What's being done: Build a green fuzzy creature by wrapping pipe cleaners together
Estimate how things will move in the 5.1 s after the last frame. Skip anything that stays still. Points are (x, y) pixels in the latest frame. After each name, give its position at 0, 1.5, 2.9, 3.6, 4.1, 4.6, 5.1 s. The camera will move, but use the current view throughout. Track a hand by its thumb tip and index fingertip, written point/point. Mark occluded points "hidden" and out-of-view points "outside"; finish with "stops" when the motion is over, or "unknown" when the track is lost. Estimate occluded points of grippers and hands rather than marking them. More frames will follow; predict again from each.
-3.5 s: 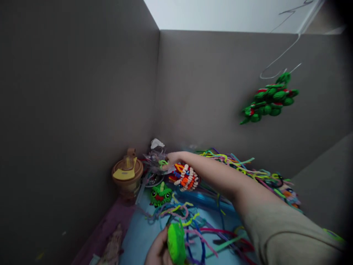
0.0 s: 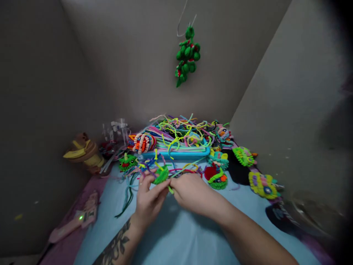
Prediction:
green coiled pipe cleaner creature: (161, 175) (152, 173) (153, 180) (155, 184) (160, 181) (156, 177) (158, 179)
light green pipe cleaner: (171, 190) (158, 180) (194, 203) (181, 198) (193, 211) (193, 213) (193, 215)
left hand: (169, 188)/(166, 181) (153, 179)/(154, 181) (153, 185)/(155, 168) (154, 190)/(158, 170) (156, 184)/(157, 178) (156, 183)/(158, 185) (158, 183)/(158, 186)
right hand: (174, 187)/(172, 189) (160, 179)/(157, 183) (175, 167)/(175, 173) (168, 182)/(162, 183) (166, 178)/(165, 182) (163, 179)/(161, 183) (163, 181)/(159, 184)

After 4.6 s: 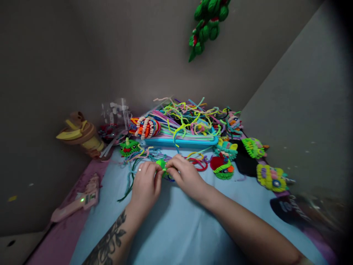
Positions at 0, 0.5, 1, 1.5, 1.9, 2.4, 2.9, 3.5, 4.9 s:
green coiled pipe cleaner creature: (161, 165) (162, 168) (162, 167) (161, 166) (161, 164) (161, 163) (165, 173) (165, 169) (161, 168)
light green pipe cleaner: (201, 204) (199, 205) (196, 202) (197, 204) (198, 205) (200, 206) hidden hidden (205, 172)
left hand: (161, 171)/(162, 173) (162, 172)/(162, 174) (162, 173)/(161, 176) (160, 171)/(159, 176) (161, 171)/(159, 175) (160, 172)/(161, 175) (164, 172)/(164, 173) (165, 173)/(167, 173) (165, 177)/(166, 180)

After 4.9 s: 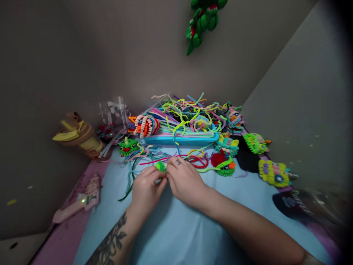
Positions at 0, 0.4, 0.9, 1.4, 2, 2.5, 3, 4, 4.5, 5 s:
green coiled pipe cleaner creature: (161, 167) (164, 169) (163, 169) (162, 169) (162, 158) (161, 167) (166, 155) (165, 161) (160, 165) (158, 164)
light green pipe cleaner: (205, 170) (213, 171) (235, 183) (201, 207) (197, 197) (193, 193) (190, 194) (193, 212) (195, 198) (196, 188)
left hand: (164, 176)/(165, 179) (166, 175)/(167, 177) (166, 180)/(167, 186) (167, 179)/(168, 183) (159, 164)/(156, 156) (161, 172)/(159, 156) (163, 168)/(159, 158) (158, 174)/(164, 164) (165, 173)/(159, 153) (163, 171)/(156, 153)
right hand: (169, 174)/(166, 174) (170, 172)/(168, 174) (167, 181)/(168, 182) (170, 173)/(169, 177) (174, 161)/(172, 165) (171, 163)/(172, 163) (174, 156)/(177, 155) (171, 163)/(172, 163) (170, 169)/(169, 175) (177, 165)/(169, 164)

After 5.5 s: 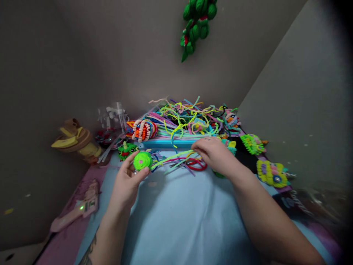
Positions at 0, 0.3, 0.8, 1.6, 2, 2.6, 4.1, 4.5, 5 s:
green coiled pipe cleaner creature: (143, 162) (146, 163) (148, 162) (158, 169) (164, 157) (159, 164) (165, 178) (163, 179) (161, 178)
light green pipe cleaner: (176, 156) (184, 152) (180, 154) (192, 180) (189, 156) (166, 158) (203, 207) (197, 204) (198, 203)
left hand: (149, 167)/(139, 152) (152, 169)/(143, 153) (151, 170)/(147, 155) (159, 178)/(157, 158) (154, 169)/(153, 170) (163, 178)/(164, 180) (168, 188)/(163, 165) (165, 187)/(159, 180) (164, 185)/(156, 178)
right hand: (195, 149)/(192, 153) (212, 136)/(208, 138) (203, 140)/(197, 141) (167, 177)/(167, 176) (173, 161)/(170, 165) (165, 175)/(165, 177) (176, 167)/(171, 171) (173, 166)/(169, 165) (175, 171)/(164, 169)

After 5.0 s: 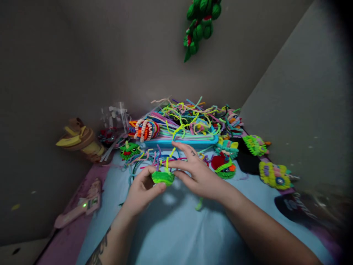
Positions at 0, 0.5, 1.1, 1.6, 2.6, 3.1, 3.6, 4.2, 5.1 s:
green coiled pipe cleaner creature: (163, 177) (160, 177) (157, 172) (162, 178) (161, 176) (161, 178) (162, 179) (163, 180) (163, 182)
light green pipe cleaner: (200, 203) (203, 201) (201, 213) (208, 209) (194, 203) (189, 202) (189, 200) (198, 202) (177, 200)
left hand: (166, 184)/(158, 178) (158, 180)/(156, 177) (159, 174)/(154, 174) (165, 183)/(158, 178) (162, 179)/(158, 177) (166, 182)/(161, 181) (168, 184)/(160, 176) (169, 187)/(163, 180) (170, 188)/(165, 183)
right hand: (176, 171)/(166, 169) (177, 169)/(172, 162) (184, 171)/(171, 172) (172, 175)/(164, 169) (170, 172)/(166, 171) (170, 171)/(165, 172) (170, 171)/(170, 177) (170, 178)/(163, 173) (167, 179)/(167, 178)

